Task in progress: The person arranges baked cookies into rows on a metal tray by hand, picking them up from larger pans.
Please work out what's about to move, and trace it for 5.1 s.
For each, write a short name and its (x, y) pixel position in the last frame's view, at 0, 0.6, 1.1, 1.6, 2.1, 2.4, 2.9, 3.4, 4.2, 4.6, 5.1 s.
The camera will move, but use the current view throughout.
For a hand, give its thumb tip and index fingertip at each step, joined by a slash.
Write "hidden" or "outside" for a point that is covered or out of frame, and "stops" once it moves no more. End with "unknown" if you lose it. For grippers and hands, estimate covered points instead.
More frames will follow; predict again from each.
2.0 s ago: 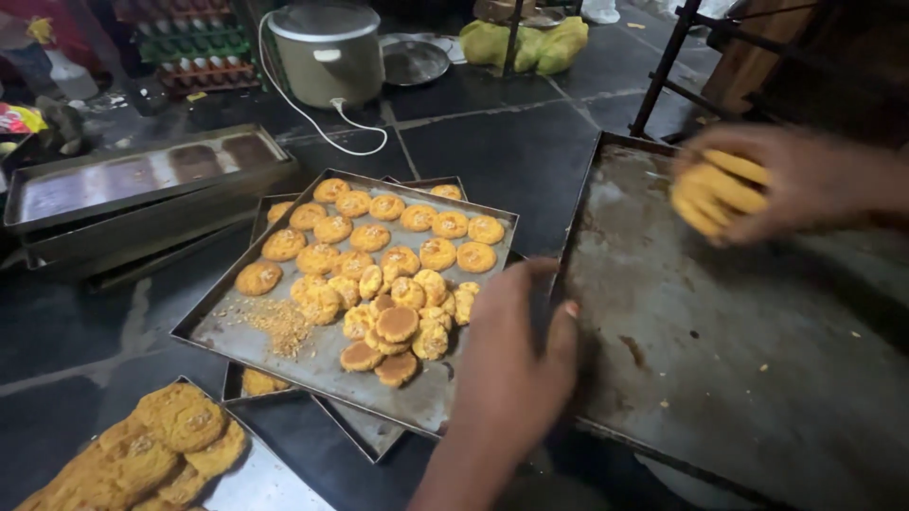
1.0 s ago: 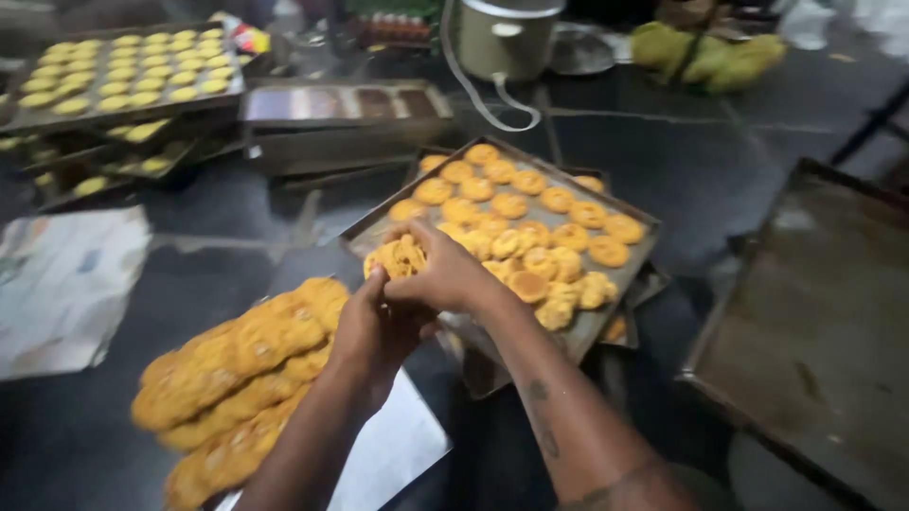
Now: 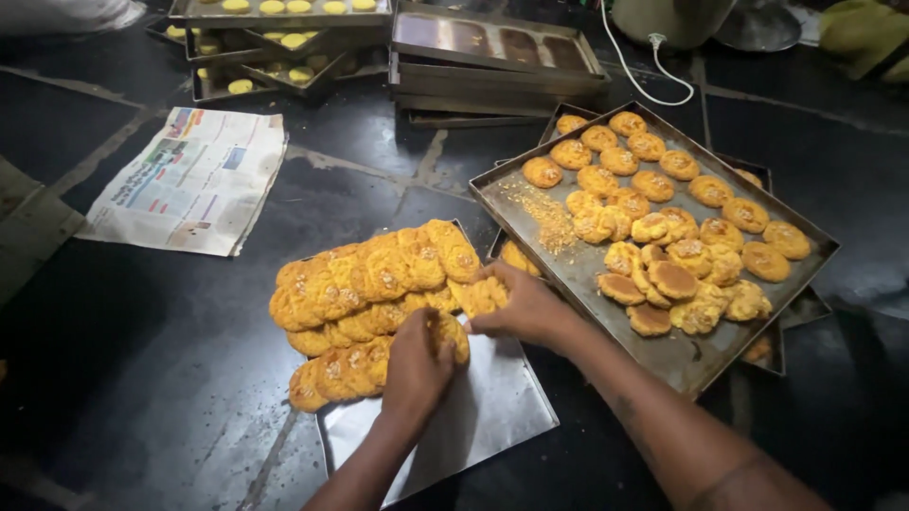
stack of yellow cookies: (480, 298) (467, 331) (474, 317) (483, 319) (478, 323) (481, 330) (459, 285) (415, 286) (323, 333) (296, 342) (298, 346)
yellow cookie: hidden hidden hidden hidden hidden hidden hidden (295, 343) (276, 354) (256, 354) (265, 358)
left hand: (449, 342)/(434, 315) (436, 371)/(431, 315) (482, 385)/(450, 308) (482, 370)/(463, 309) (475, 371)/(455, 304) (478, 372)/(456, 306) (454, 300)/(439, 276) (313, 324)/(315, 323) (302, 355)/(275, 329) (300, 357)/(252, 324) (290, 350)/(237, 330)
right hand: (470, 329)/(474, 286) (458, 354)/(480, 304) (460, 341)/(482, 294) (476, 350)/(490, 296) (473, 359)/(480, 301) (490, 365)/(482, 305) (450, 319)/(465, 258) (414, 300)/(418, 272) (328, 364)/(354, 295) (308, 368)/(338, 313) (311, 371)/(339, 324)

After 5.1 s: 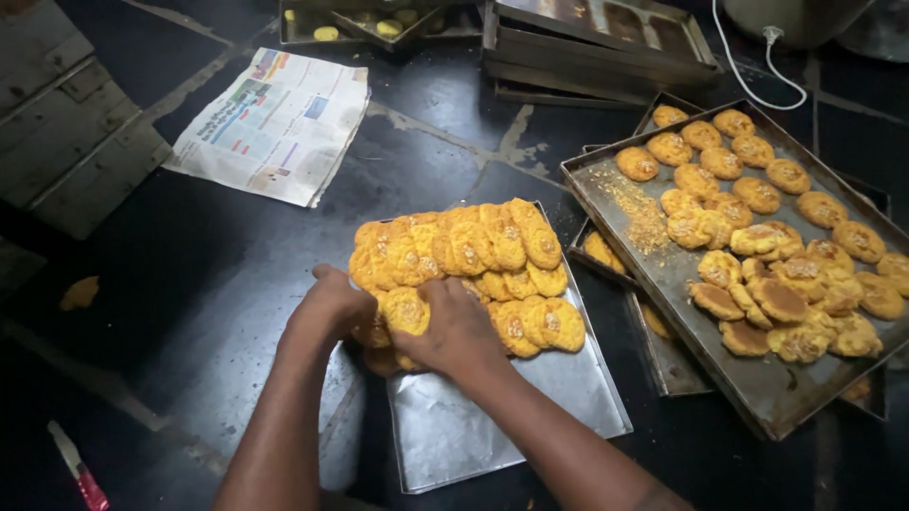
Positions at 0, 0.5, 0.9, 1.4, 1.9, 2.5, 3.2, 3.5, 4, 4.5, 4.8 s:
dark metal baking pan of cookies: (756, 255) (756, 255) (756, 255) (784, 266) (811, 274) (804, 259) (741, 234) (767, 231) (779, 241) (767, 261) (768, 260)
left hand: (365, 308)/(314, 280) (385, 280)/(324, 249) (400, 277)/(348, 240) (449, 284)/(425, 240) (456, 281)/(437, 244) (462, 282)/(455, 247) (522, 297)/(531, 259) (617, 258)/(640, 233) (650, 260)/(649, 260) (681, 332)/(686, 320) (730, 366)/(734, 360)
right hand: (395, 335)/(425, 291) (559, 276)/(576, 246) (777, 297)/(786, 303) (681, 348)/(670, 319) (815, 380)/(810, 380) (621, 262)/(633, 268) (624, 321)/(632, 317) (701, 381)/(703, 357) (761, 405)/(758, 390) (840, 403)/(833, 406) (885, 378)/(878, 381)

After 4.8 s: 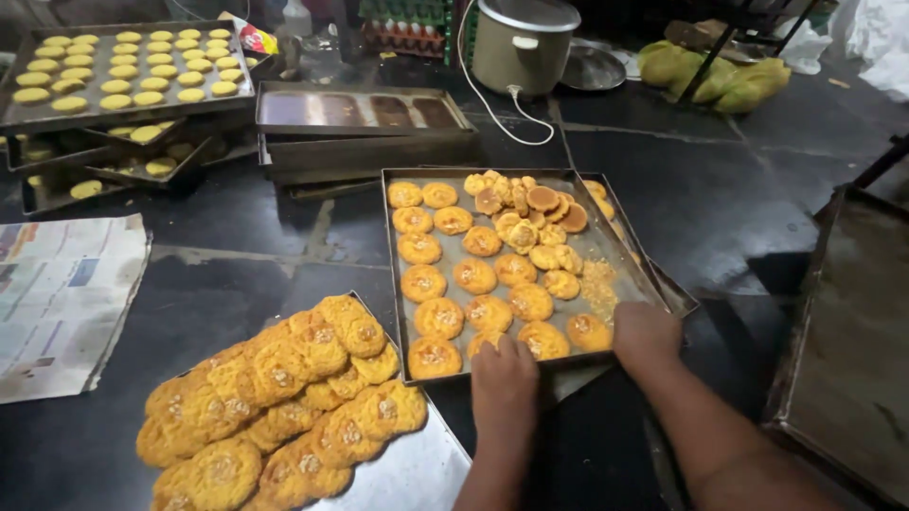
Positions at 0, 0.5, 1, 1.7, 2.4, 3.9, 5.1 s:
dark metal baking pan of cookies: (518, 270) (500, 255) stops
stack of golden nut-topped cookies: (588, 332) (570, 321) (505, 337) (496, 341) (512, 330) (357, 402) (327, 405)
left hand: (518, 369)/(518, 363) (433, 431)/(425, 397) (379, 423)/(378, 404) (334, 471)/(302, 419) (297, 434)/(289, 420) (362, 431)/(360, 410) (211, 466)/(200, 456)
right hand: (627, 321)/(626, 324) (574, 342)/(573, 306) (513, 355)/(533, 316) (513, 354)/(522, 307) (516, 338)/(529, 300) (355, 409)/(365, 373) (309, 445)/(289, 381)

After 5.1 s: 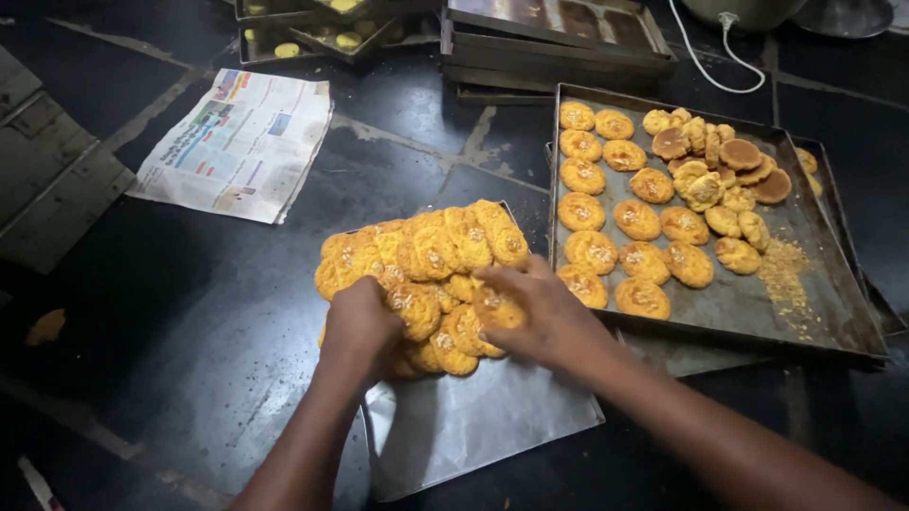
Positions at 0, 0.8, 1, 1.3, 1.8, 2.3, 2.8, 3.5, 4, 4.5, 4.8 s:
stack of golden nut-topped cookies: (498, 308) (435, 312) (439, 311) (442, 316) (442, 316) (442, 316) (442, 316) hidden hidden hidden hidden
stack of golden nut-topped cookies: (642, 298) (642, 298) (642, 298) (642, 298) (657, 310) (651, 273) (653, 272) (478, 297) (502, 279) (496, 297) (497, 294)
left hand: (390, 317)/(382, 306) (390, 323)/(378, 309) (394, 324)/(378, 309) (414, 314)/(397, 312) (428, 316)/(410, 312) (429, 319)/(410, 311) (425, 327)/(412, 299) (441, 330)/(430, 293) (442, 343)/(433, 289) (475, 338)/(454, 284) (460, 332)/(453, 287)
right hand: (484, 336)/(478, 273) (425, 341)/(446, 283) (436, 323)/(458, 266) (599, 269)/(614, 246) (631, 327)/(683, 316) (634, 302)/(653, 247) (634, 296)/(662, 249) (470, 331)/(491, 265) (490, 312)/(504, 254) (490, 325)/(499, 271) (490, 306)/(510, 267)

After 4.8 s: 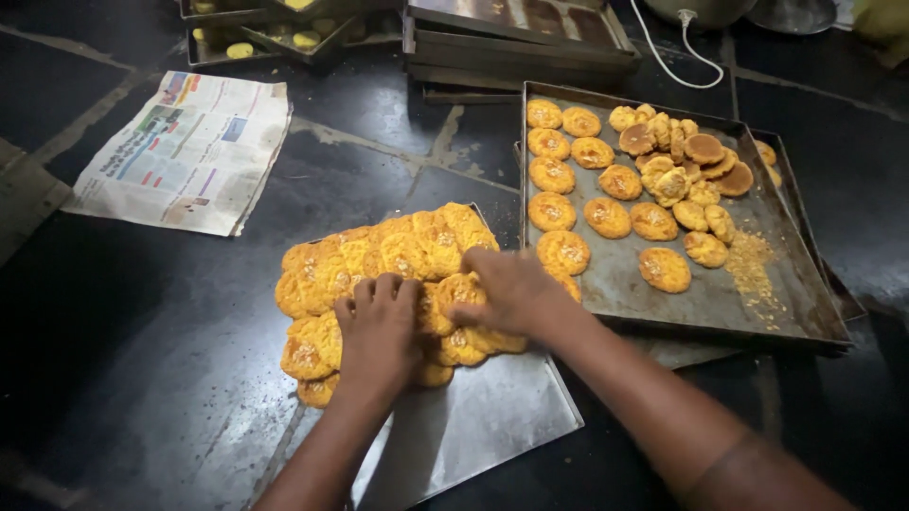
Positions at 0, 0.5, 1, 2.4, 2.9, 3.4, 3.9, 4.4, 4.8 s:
stack of golden nut-topped cookies: (562, 251) (558, 251) (560, 288) (555, 224) (469, 242) (454, 272) (446, 279) (495, 270) (493, 270)
golden nut-topped cookie: hidden hidden hidden hidden hidden hidden hidden (411, 255) (378, 244)
left hand: (425, 335)/(416, 289) (431, 341)/(417, 290) (433, 340)/(416, 290) (434, 339)/(417, 290) (455, 289)/(441, 255) (423, 269)/(436, 283) (416, 272)/(424, 297) (387, 253)/(402, 277) (354, 243)/(370, 265)
right hand: (454, 308)/(474, 268) (538, 264)/(591, 241) (548, 301)/(572, 266) (553, 227)/(571, 227) (481, 239)/(483, 216) (458, 297)/(439, 237) (454, 314)/(445, 246) (497, 305)/(495, 249) (487, 299)/(484, 237)

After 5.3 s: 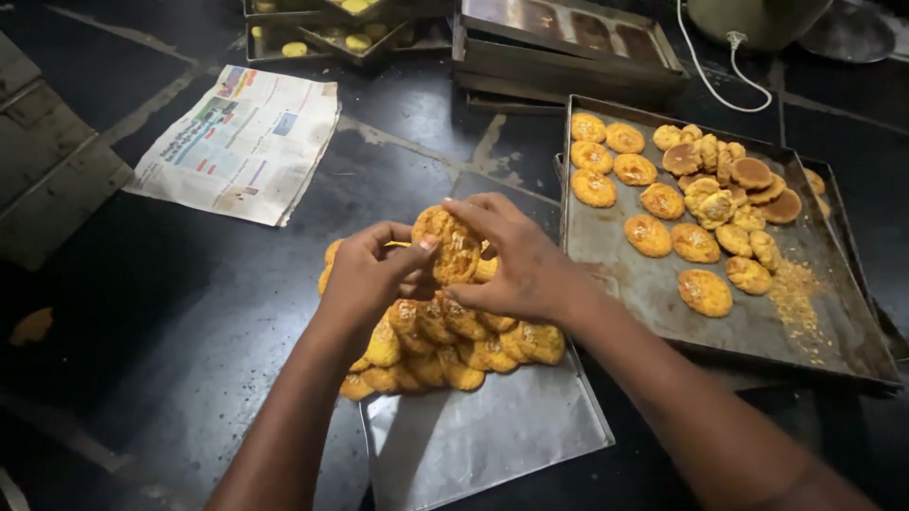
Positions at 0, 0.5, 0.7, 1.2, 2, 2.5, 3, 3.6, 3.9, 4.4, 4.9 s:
stack of golden nut-topped cookies: (452, 244) (466, 247) (448, 260) (384, 284) (393, 287) stops
golden nut-topped cookie: (430, 238) (331, 289) (334, 292) (343, 287) (354, 290) (353, 288) (350, 292) (351, 291) (348, 292) (350, 289) hidden
stack of golden nut-topped cookies: (648, 236) (648, 236) (648, 236) (648, 236) (650, 241) (652, 245) (646, 245) (596, 187) (597, 208) (593, 162) (603, 242)
left hand: (428, 238)/(428, 247) (307, 292)/(309, 288) (319, 296)/(314, 294) (333, 292)/(319, 288) (354, 277)/(338, 283) (342, 260)/(331, 263) (341, 260)/(332, 261) (340, 252)/(335, 253) (338, 249)/(334, 246) (340, 244)/(338, 236) (388, 309)/(384, 235)
right hand: (456, 291)/(448, 199) (458, 287)/(469, 203) (441, 298)/(446, 220) (377, 316)/(379, 249) (611, 259)/(622, 217) (639, 271)/(650, 228) (637, 270)/(649, 232) (580, 196)/(609, 173) (588, 217)/(607, 187) (586, 182)/(600, 148) (605, 265)/(603, 220)

